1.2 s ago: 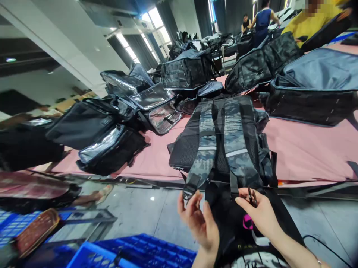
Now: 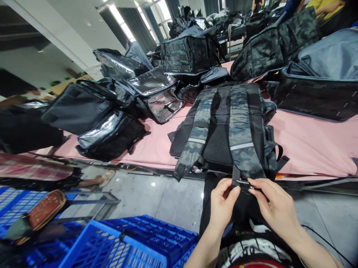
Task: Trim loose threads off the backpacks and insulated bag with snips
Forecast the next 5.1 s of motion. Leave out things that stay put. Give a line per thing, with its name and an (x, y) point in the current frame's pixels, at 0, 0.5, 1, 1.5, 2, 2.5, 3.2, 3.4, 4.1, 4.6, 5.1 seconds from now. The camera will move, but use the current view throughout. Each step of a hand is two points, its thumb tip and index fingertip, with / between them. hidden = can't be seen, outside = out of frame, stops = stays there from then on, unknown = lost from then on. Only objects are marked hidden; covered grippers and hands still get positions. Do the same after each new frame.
thread snips with pink ring: (249, 185) (258, 185) (248, 187) (246, 183) (246, 185) (245, 185) (248, 185) (248, 184) (261, 183) (269, 175) (252, 173)
left hand: (239, 188)/(241, 184) (235, 188)/(229, 178) (234, 185)/(239, 182) (235, 187)/(242, 185) (235, 187)/(240, 184) (234, 187)/(240, 185) (230, 186)/(230, 180) (231, 186)/(231, 181) (205, 178)/(201, 171) (216, 177)/(215, 176) (221, 177)/(220, 175)
right hand: (254, 189)/(249, 182) (256, 187)/(253, 178) (251, 190)/(246, 182) (251, 185)/(244, 180) (250, 187)/(244, 179) (251, 187)/(245, 181) (253, 188)/(247, 180) (253, 186)/(247, 178) (249, 182)/(251, 183) (255, 176)/(256, 177) (239, 174)/(244, 178)

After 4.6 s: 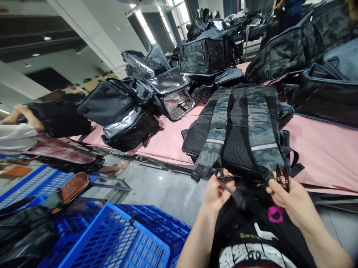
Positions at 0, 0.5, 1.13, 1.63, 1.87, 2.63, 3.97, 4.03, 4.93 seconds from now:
thread snips with pink ring: (282, 179) (265, 176) (263, 177) (287, 177) (267, 195) (256, 193) (255, 201) (255, 196) (260, 193)
left hand: (227, 175)/(226, 175) (232, 176)/(230, 175) (238, 176)/(235, 173) (246, 197)/(239, 189) (251, 200)/(244, 186) (244, 202)/(242, 203) (242, 200)/(240, 205) (241, 199)/(241, 204) (225, 191)/(229, 190)
right hand: (268, 179)/(268, 181) (251, 175)/(255, 180) (252, 176)/(254, 177) (272, 174)/(273, 173) (257, 192)/(254, 191) (250, 192)/(248, 189) (252, 197)/(247, 196) (250, 192)/(249, 197) (254, 192)/(254, 192)

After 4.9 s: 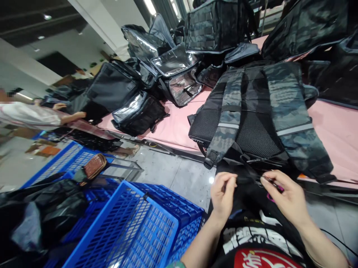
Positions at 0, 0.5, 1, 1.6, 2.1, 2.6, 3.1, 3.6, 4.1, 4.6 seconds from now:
camouflage backpack with black mesh back: (255, 115) (260, 122) (296, 116) (291, 118) (283, 119) (275, 120) (283, 118) (286, 119) (288, 120) (289, 119)
thread snips with pink ring: (270, 182) (291, 175) (319, 166) (278, 160) (255, 161) (265, 160) (274, 148) (269, 158) (264, 161) (264, 160)
left hand: (232, 178)/(236, 177) (188, 140)/(187, 135) (238, 161)/(240, 158) (242, 151)/(245, 157) (240, 151)/(243, 158) (223, 150)/(232, 159) (247, 151)/(245, 148) (242, 151)/(244, 156) stops

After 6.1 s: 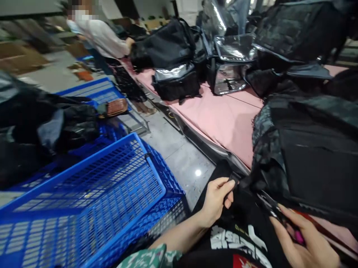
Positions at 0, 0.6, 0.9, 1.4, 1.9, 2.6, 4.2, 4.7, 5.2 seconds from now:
camouflage backpack with black mesh back: (310, 153) (350, 166) outside (336, 159) (339, 158) (338, 159) outside outside outside
thread snips with pink ring: (276, 211) (274, 230) (279, 232) (275, 223) (277, 222) (269, 219) hidden hidden hidden
left hand: (234, 181)/(236, 186) (257, 214)/(253, 222) (266, 218)/(260, 223) (260, 210)/(254, 217) (258, 213)/(254, 223) (253, 211)/(254, 209) (282, 182)/(289, 187) (261, 149)/(260, 150) (326, 133)/(295, 147)
right hand: (275, 220)/(278, 209) (274, 236)/(273, 225) (277, 236)/(277, 227) (273, 225)/(272, 219) (274, 224)/(270, 209) (260, 212)/(259, 213) unknown

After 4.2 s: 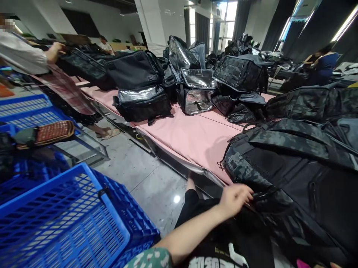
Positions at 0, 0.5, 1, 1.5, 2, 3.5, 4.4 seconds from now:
camouflage backpack with black mesh back: (299, 182) (302, 181) (325, 173) (330, 160) (343, 164) (339, 170) (329, 166)
thread snips with pink ring: hidden hidden outside (292, 148) (297, 158) (301, 169) (283, 163)
left hand: (245, 190)/(251, 193) (228, 162)/(228, 163) (255, 148)/(243, 159) (258, 143)/(260, 135) (259, 138)/(255, 144) (259, 145)/(264, 142) (259, 144)/(262, 142)

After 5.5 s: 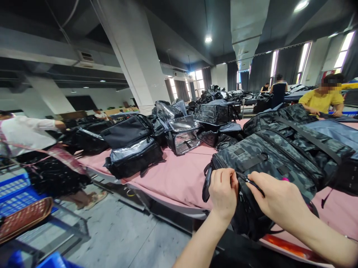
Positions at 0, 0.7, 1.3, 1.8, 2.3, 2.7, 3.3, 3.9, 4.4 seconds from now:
camouflage backpack with black mesh back: (277, 173) (276, 171) (278, 176) (273, 175) (276, 176) (278, 175) (279, 178) (276, 180) (275, 179)
thread snips with pink ring: (250, 182) (261, 185) (295, 167) (291, 169) (287, 178) (279, 177) (301, 174) (292, 178) (287, 178)
left hand: (232, 174)/(233, 174) (233, 178)/(237, 173) (239, 178)/(244, 172) (260, 164)/(260, 169) (254, 161)/(256, 164) (261, 164)/(261, 167) (254, 166)/(264, 154) (269, 169)/(263, 163) (267, 170)/(264, 164)
right hand: (253, 181)/(252, 181) (262, 187)/(259, 185) (292, 166)/(291, 165) (286, 167)/(286, 168) (281, 176)/(280, 174) (279, 177)/(276, 176) (295, 172)/(293, 171) (288, 178)/(288, 175) (286, 180)/(284, 175)

